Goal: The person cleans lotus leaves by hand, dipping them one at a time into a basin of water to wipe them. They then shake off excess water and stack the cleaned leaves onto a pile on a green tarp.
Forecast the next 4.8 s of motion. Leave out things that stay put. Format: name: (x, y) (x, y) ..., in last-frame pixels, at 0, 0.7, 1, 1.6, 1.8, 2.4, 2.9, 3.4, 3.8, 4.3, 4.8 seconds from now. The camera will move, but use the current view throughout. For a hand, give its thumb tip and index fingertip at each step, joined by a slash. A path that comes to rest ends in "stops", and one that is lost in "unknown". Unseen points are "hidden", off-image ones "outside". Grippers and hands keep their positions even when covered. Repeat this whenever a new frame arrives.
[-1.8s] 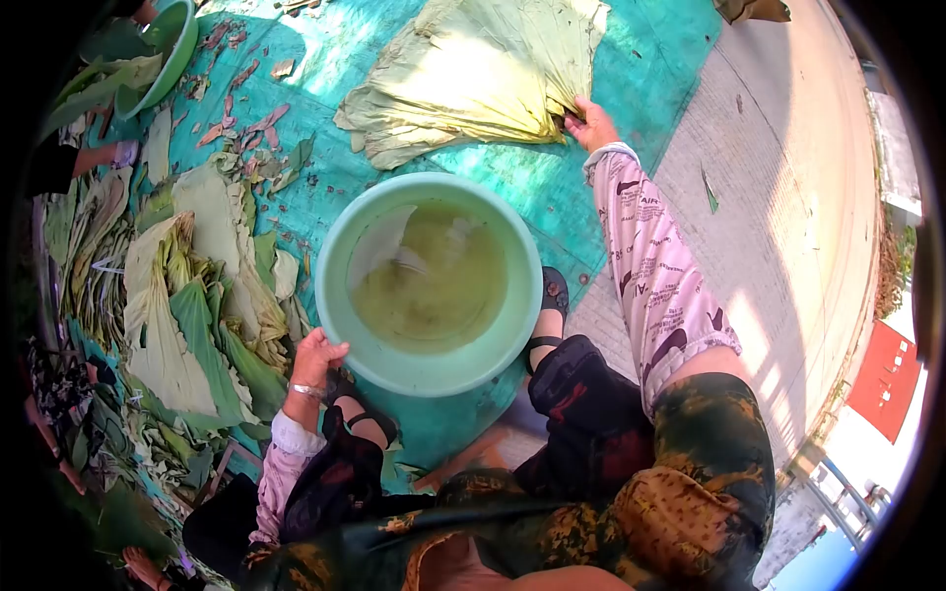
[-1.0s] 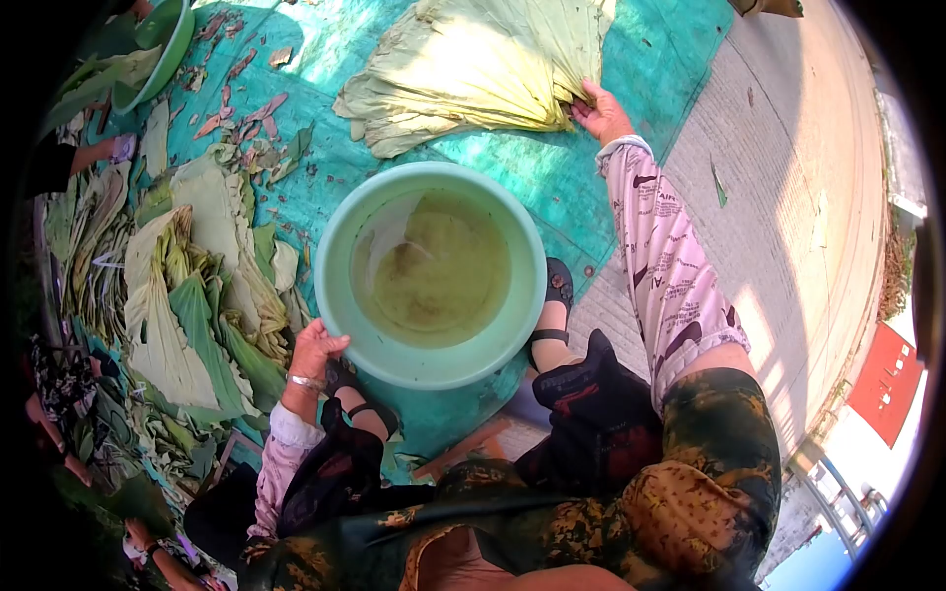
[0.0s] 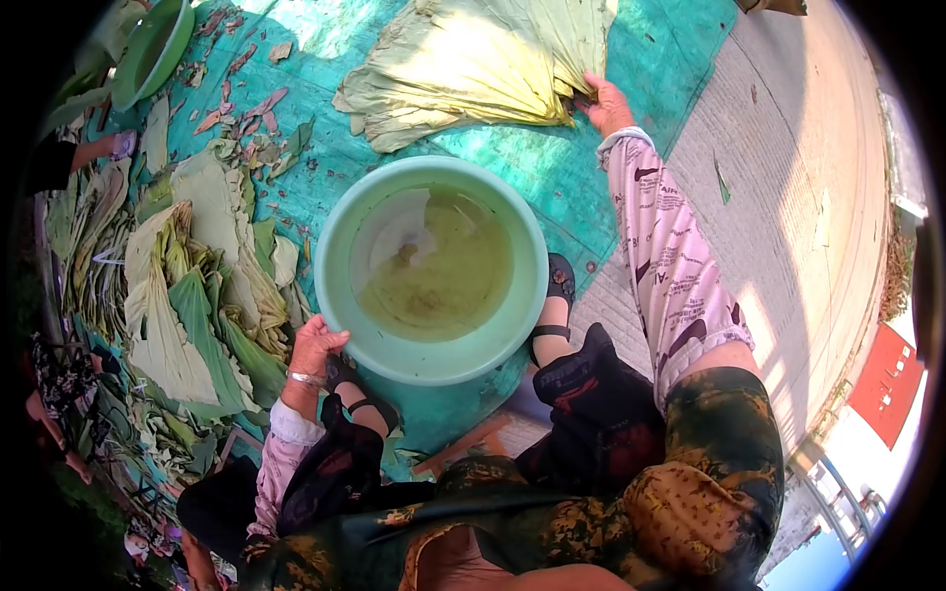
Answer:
mint green plastic basin: (430, 270) (429, 260) (429, 260) (429, 260) (429, 260) (429, 260) (429, 260) (429, 260) (435, 248) (435, 248) (442, 240)
fan-shaped stack of pale lotus leaves: (480, 62) (483, 62) (491, 58) (510, 52) (497, 64) (489, 71) (473, 83) (474, 90) (483, 85) stops
left hand: (346, 333)/(341, 317) (330, 323)/(316, 298) (489, 123)/(481, 133) (519, 87)/(520, 84) (513, 115)/(510, 113) (522, 128)/(521, 135) (535, 137)/(540, 150) (396, 275)/(385, 235) (337, 297)/(317, 282) (343, 315)/(322, 300) (216, 338)/(167, 337)
right hand: (585, 72)/(584, 72) (583, 70)/(577, 73) (586, 66)/(579, 69) (581, 79)/(578, 77) (570, 97)/(565, 91) (569, 112)/(565, 106) (573, 120)/(570, 114) (574, 129)/(571, 134) (566, 150)/(584, 138) (523, 179)/(522, 178) (563, 218)/(566, 198)

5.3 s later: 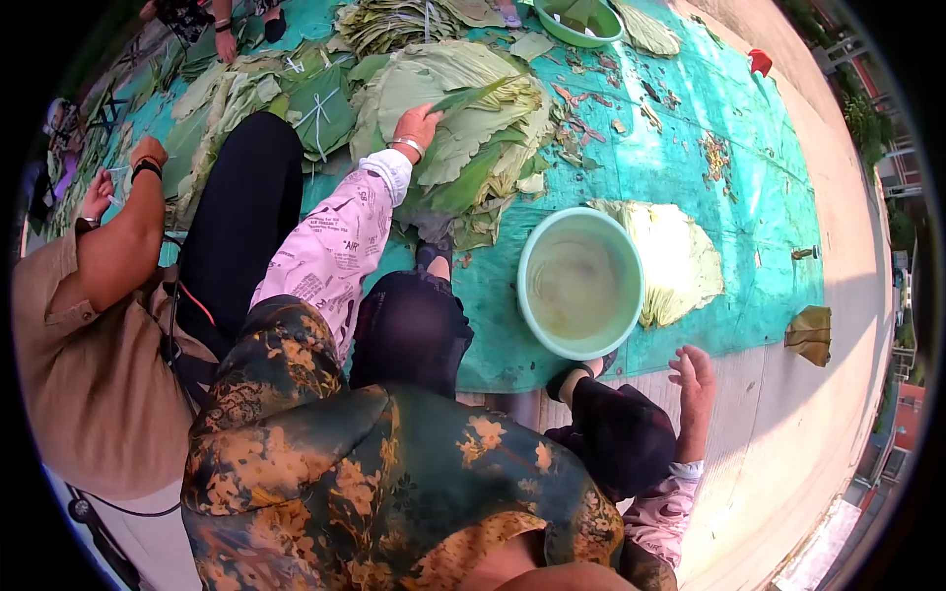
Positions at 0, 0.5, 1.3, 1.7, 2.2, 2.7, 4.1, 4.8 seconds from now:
bright green folded lotus leaf: hidden (533, 220) (640, 411) (605, 362) (629, 283) (602, 290) (596, 297) (605, 306)
dark green folded lotus leaf: (461, 103) (458, 199) (603, 319) (550, 268) (532, 245) (548, 244) (550, 255) (540, 250)
left hand: (440, 113)/(437, 106) (487, 155)/(502, 136) (646, 311)/(628, 253) (568, 223)/(570, 217) (528, 145)/(525, 152) (555, 152)/(564, 150) (545, 150)/(552, 149) (521, 139)/(525, 146)
right hand: (685, 358)/(685, 348) (648, 299)/(641, 259) (641, 323)/(632, 297) (643, 316)/(638, 303) (653, 275)/(662, 262) (564, 314)/(575, 287) (648, 316)/(641, 315) (664, 295)/(671, 282)

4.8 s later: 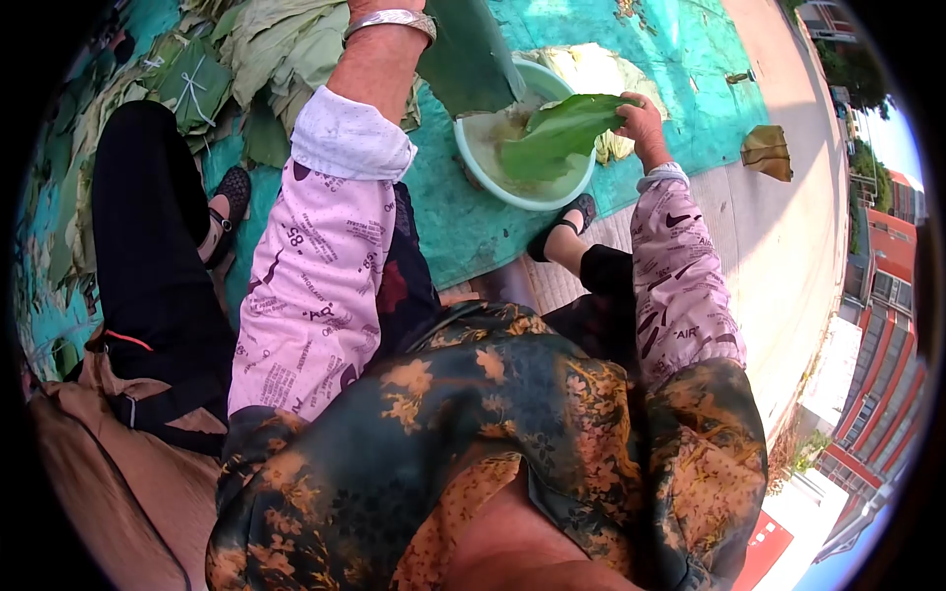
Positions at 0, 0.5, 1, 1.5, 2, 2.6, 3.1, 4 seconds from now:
bright green folded lotus leaf: (559, 136) (547, 106) (527, 146) (576, 65) (619, 87) (623, 99) stops
dark green folded lotus leaf: (470, 56) (463, 63) (444, 68) (427, 17) (495, 9) (534, 7) (512, 49) (504, 147)
left hand: outside outside outside outside outside outside (513, 10)/(518, 4) (527, 35)/(517, 30)
right hand: (620, 108)/(621, 95) (633, 99)/(628, 92) (597, 136)/(582, 128) (662, 56)/(658, 56) (634, 123)/(631, 122) (623, 151)/(621, 154) (603, 29)/(581, 12) (543, 166)/(528, 147)

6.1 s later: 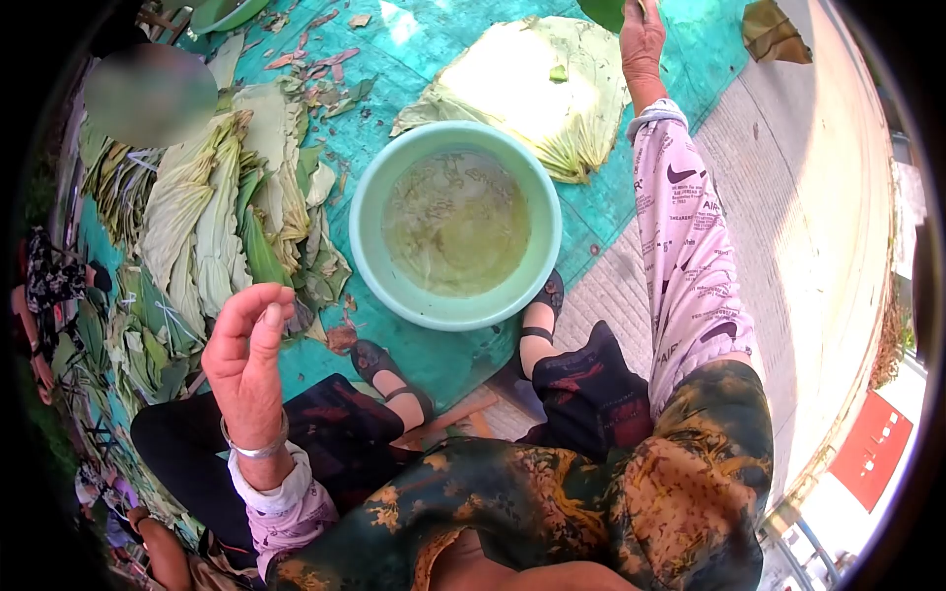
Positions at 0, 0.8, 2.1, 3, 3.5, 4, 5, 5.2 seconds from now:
mint green plastic basin: (455, 226) (455, 226) (381, 296) (407, 281) (396, 303) (409, 316) stops
left hand: (273, 311)/(275, 288) (212, 314)/(215, 298) (155, 379)/(162, 369) (161, 402)/(169, 395) (189, 395)/(191, 373) (192, 438)/(196, 415) (194, 411)/(204, 388) (246, 353)/(256, 335)
right hand: (625, 6)/outside (524, 175)/(535, 171) (442, 256)/(440, 249) (471, 283)/(474, 275) (456, 318)/(459, 311) (487, 218)/(489, 223) (507, 96)/(510, 97) (607, 124)/(613, 131)

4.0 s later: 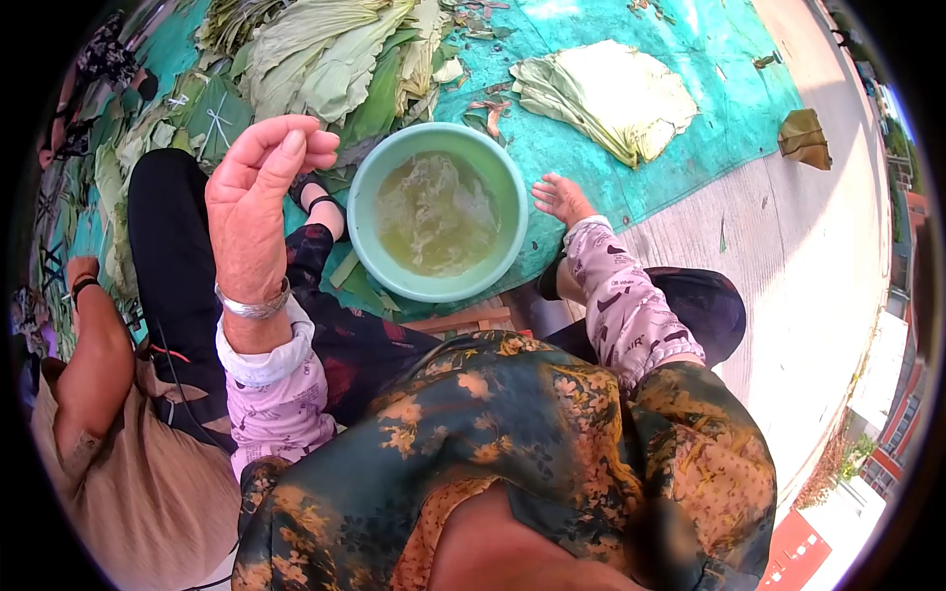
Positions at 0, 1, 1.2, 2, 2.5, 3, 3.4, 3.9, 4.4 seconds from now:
fan-shaped stack of pale lotus leaves: (610, 98) (610, 98) (610, 98) (607, 115) (607, 113) (575, 125) (570, 129) stops
left hand: (296, 135)/(313, 122) (324, 110)/(332, 111) (402, 106)/(403, 109) (592, 117)/(578, 136) (604, 111)/(594, 115) (554, 149)/(548, 149) (551, 165)/(546, 167) (574, 175)/(562, 189) (589, 176)/(586, 181)
right hand: (546, 170)/(540, 178) (601, 86)/(600, 89) (662, 142)/(662, 151) (673, 148)/(667, 154) (671, 137)/(665, 134) (641, 148)/(635, 140) (634, 156)/(630, 154) (617, 151)/(618, 160) (636, 156)/(640, 161)

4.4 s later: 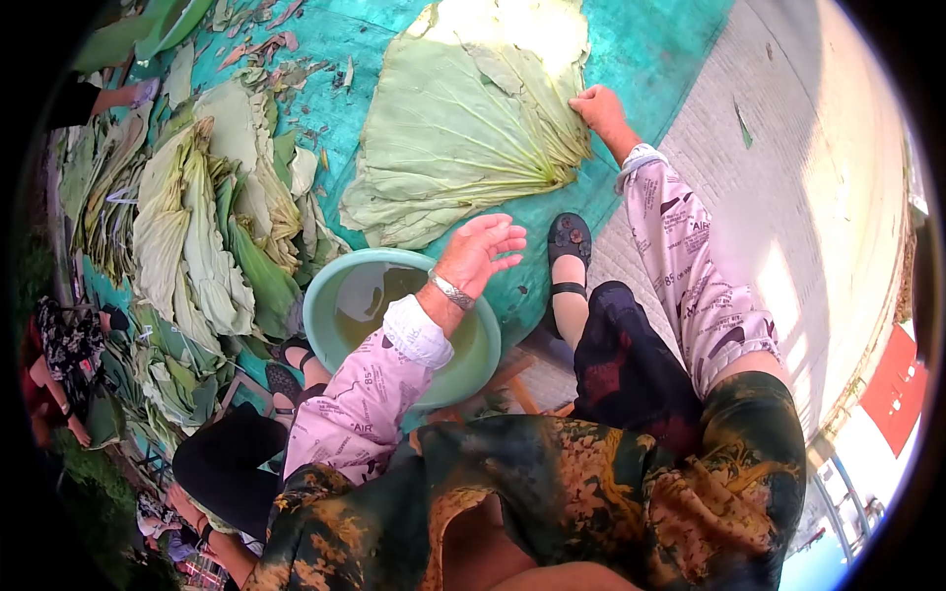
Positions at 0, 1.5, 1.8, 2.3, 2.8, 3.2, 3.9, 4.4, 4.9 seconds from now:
fan-shaped stack of pale lotus leaves: (470, 118) (446, 132) stops
bunch of wrinkled pale lotus leaves: (189, 236) (189, 236) (189, 236) (189, 236) (189, 236) (189, 236) (191, 250) (189, 260) (180, 309)
left hand: (503, 225)/(507, 220) (349, 561)/(341, 549) (272, 586)/(262, 573) (239, 524)/(233, 511) (239, 537)/(234, 527) (266, 562)/(257, 552) (271, 560)/(254, 553) (262, 566)/(258, 552) (260, 532)/(254, 522)
right hand: (569, 102)/(579, 103) (697, 523)/(707, 481) (496, 544)/(486, 519) (285, 342)/(279, 323) (340, 396)/(333, 373) (253, 315)/(242, 274) (183, 223)/(156, 184) (182, 224)/(161, 192) (178, 297)/(153, 254)

